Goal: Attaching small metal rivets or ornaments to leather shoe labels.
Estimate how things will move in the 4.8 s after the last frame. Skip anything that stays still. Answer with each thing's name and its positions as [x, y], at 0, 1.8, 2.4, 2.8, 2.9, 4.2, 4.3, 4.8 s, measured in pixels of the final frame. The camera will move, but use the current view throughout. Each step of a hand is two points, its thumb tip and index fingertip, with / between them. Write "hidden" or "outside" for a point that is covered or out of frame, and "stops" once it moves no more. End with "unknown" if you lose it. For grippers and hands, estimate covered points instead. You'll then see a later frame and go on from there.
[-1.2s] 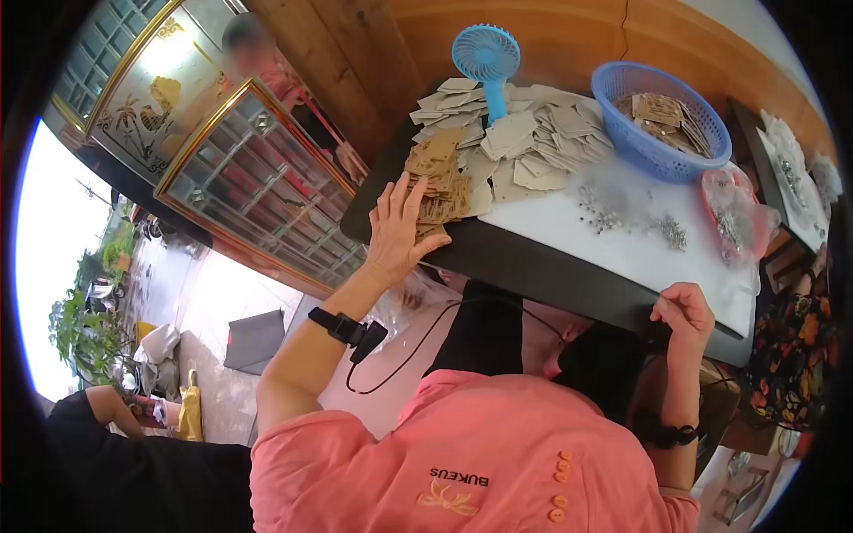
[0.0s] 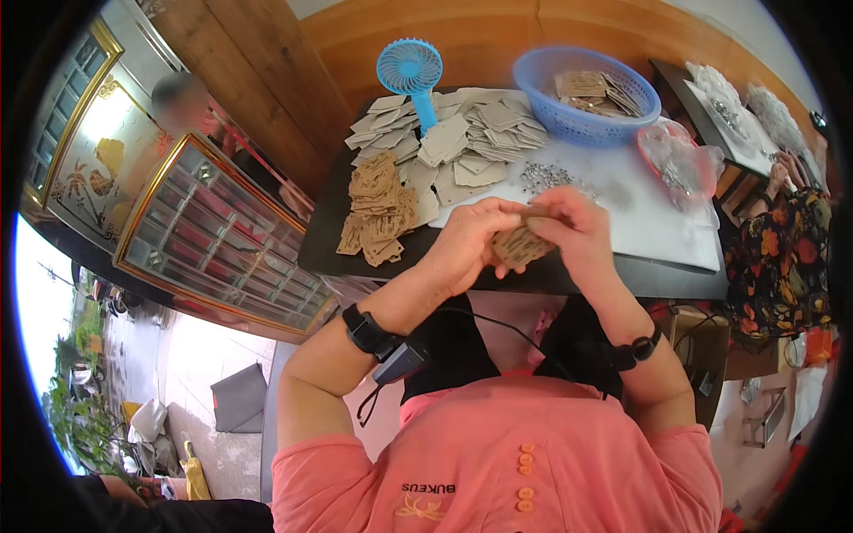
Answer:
brown printed leather label: [521, 243] [548, 255] [550, 248] [560, 258] hidden hidden hidden hidden
beige backing card with holes: hidden [505, 221] [509, 239] [515, 246] [515, 247] [519, 252] [531, 257] [532, 252]
left hand: [509, 211]/[526, 210] [501, 211]/[520, 199] [502, 223]/[531, 224] [530, 258]/[534, 251] [541, 265]/[542, 252] [508, 259]/[511, 242] [519, 262]/[521, 244] [517, 260]/[520, 242]
right hand: [529, 230]/[528, 210] [561, 233]/[554, 208] [550, 221]/[546, 213] [547, 227]/[546, 220] [521, 245]/[514, 229] [558, 264]/[561, 244] [561, 260]/[564, 239] [552, 258]/[555, 242]

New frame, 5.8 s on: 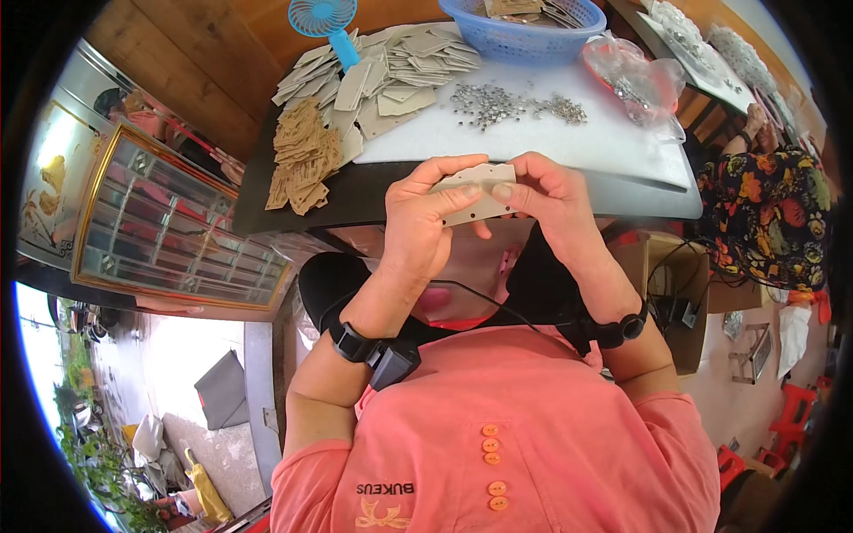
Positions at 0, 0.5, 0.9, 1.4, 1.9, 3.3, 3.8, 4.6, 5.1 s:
beige backing card with holes: [477, 193] [489, 185] [471, 169] [466, 157] stops
left hand: [475, 188]/[483, 160] [493, 183]/[493, 156] [473, 167]/[470, 144] [470, 159]/[467, 138] [473, 160]/[471, 141] [473, 165]/[472, 147] stops
right hand: [497, 188]/[501, 189] [507, 180]/[512, 184] [529, 158]/[527, 157] [556, 83]/[540, 74] [533, 94]/[525, 80] [544, 124]/[539, 98] [516, 105]/[514, 81] [539, 135]/[542, 104] [556, 161]/[550, 122]

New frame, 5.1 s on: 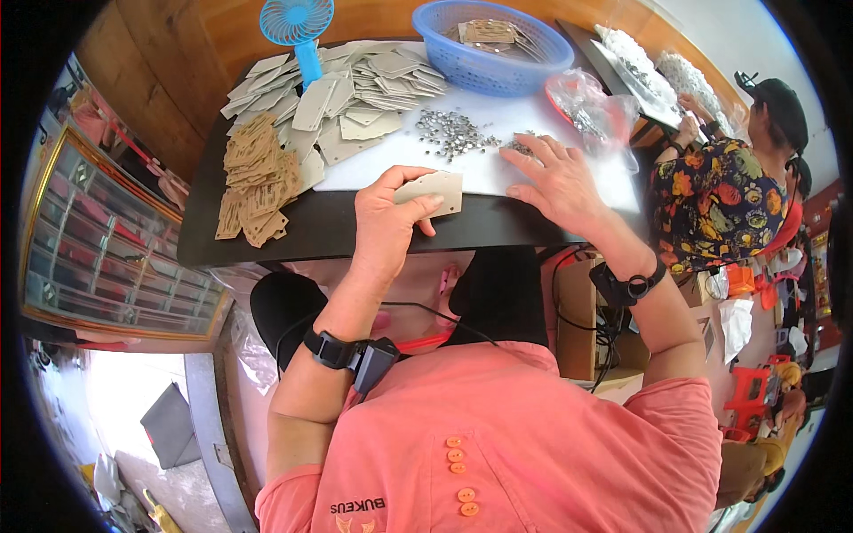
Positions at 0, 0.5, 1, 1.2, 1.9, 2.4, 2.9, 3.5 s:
beige backing card with holes: [432, 193] [429, 193] [429, 193] [430, 192] [429, 193] [428, 196] [429, 199] [433, 218]
left hand: [438, 199]/[437, 177] [432, 198]/[431, 175] [434, 198]/[432, 174] [434, 196]/[433, 175] [434, 197]/[431, 173] [439, 201]/[436, 180] [437, 206]/[431, 190] [445, 222]/[445, 211]
right hand: [515, 190]/[511, 152] [523, 180]/[523, 162] [504, 173]/[504, 171] [509, 173]/[508, 172] [473, 186]/[476, 175] [452, 185]/[458, 178] [449, 190]/[452, 176] [462, 212]/[468, 203]

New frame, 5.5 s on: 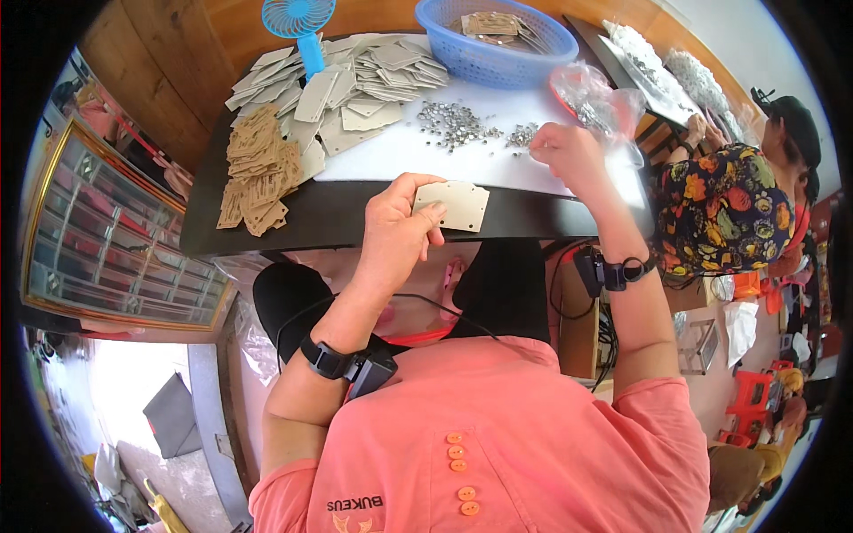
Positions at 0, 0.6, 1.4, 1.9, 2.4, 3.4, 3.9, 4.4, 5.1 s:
beige backing card with holes: [452, 205] [453, 204] [465, 178] [472, 163] [458, 189] [464, 199] [463, 197] [468, 198] [429, 189]
left hand: [443, 208]/[445, 188] [443, 203]/[445, 184] [450, 202]/[454, 189] [462, 185]/[458, 169] [441, 193]/[443, 179] [444, 199]/[447, 184] [444, 199]/[446, 183] [443, 198]/[443, 179] [408, 189]/[407, 172]
right hand: [538, 156]/[539, 151] [487, 174]/[491, 167] [472, 179]/[467, 166] [496, 137]/[489, 126] [502, 157]/[500, 151] [527, 150]/[527, 150] [528, 153]/[529, 152] [527, 156]/[527, 152] [496, 154]/[497, 147]

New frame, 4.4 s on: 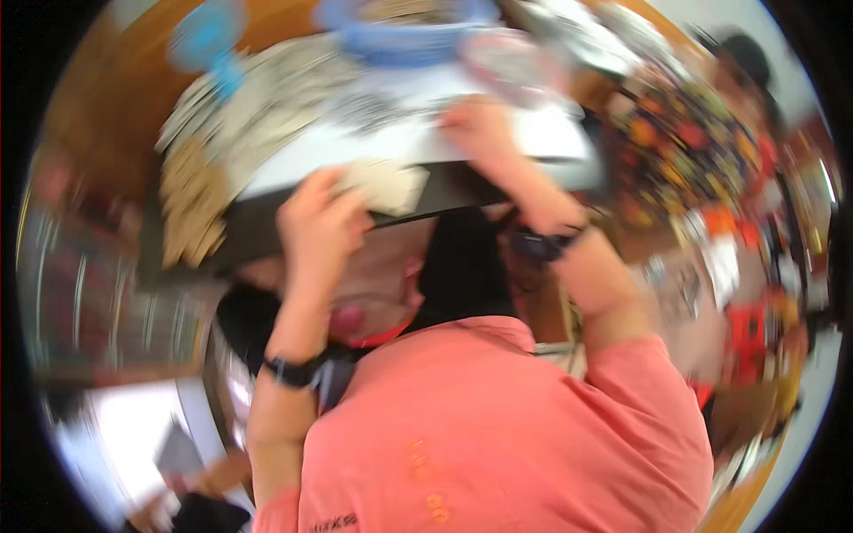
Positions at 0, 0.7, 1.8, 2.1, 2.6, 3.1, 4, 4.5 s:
beige backing card with holes: [384, 185] [346, 187] [323, 184] [328, 179] [376, 182] [347, 186] [376, 185] [368, 198]
left hand: [357, 191]/[355, 172] [323, 192]/[320, 175] [303, 185]/[298, 169] [308, 180]/[304, 165] [355, 188]/[353, 171] [356, 188]/[355, 177] [367, 184]/[364, 181] [349, 190]/[338, 187]
right hand: [444, 129]/[443, 126] [411, 135]/[411, 128] [399, 137]/[401, 125] [405, 131]/[408, 118] [386, 153]/[385, 143] [355, 171]/[350, 165] [366, 161]/[360, 151] [358, 163]/[352, 158]

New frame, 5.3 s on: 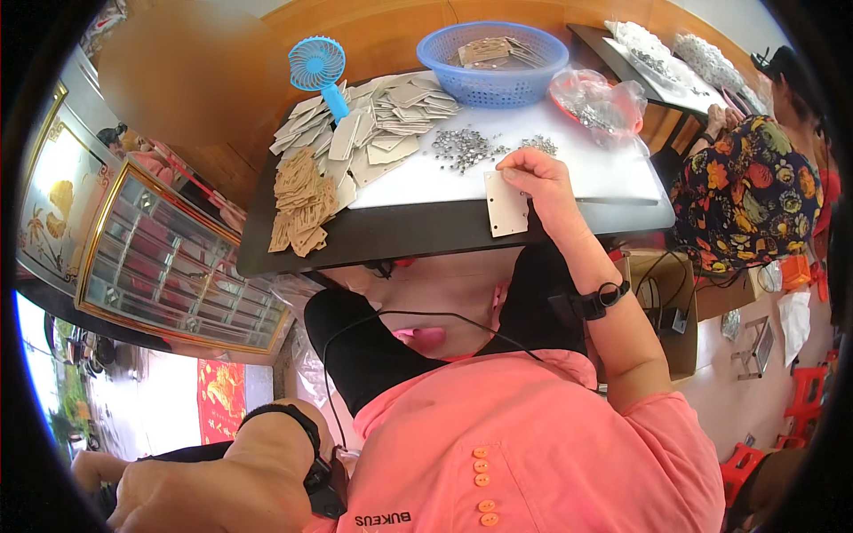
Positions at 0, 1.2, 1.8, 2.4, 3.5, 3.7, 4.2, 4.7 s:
brown printed leather label: hidden hidden [463, 198] [468, 226] stops
left hand: [445, 516]/[485, 344] [423, 211]/[399, 119] [451, 213]/[449, 207] [439, 233]/[440, 207] [465, 244]/[457, 235] stops
right hand: [505, 175]/[501, 169] [508, 159]/[506, 161] [488, 183]/[481, 185] [478, 206]/[481, 207] [360, 179]/[362, 171] [405, 161]/[410, 156] [459, 162]/[457, 158] [466, 156]/[464, 157]

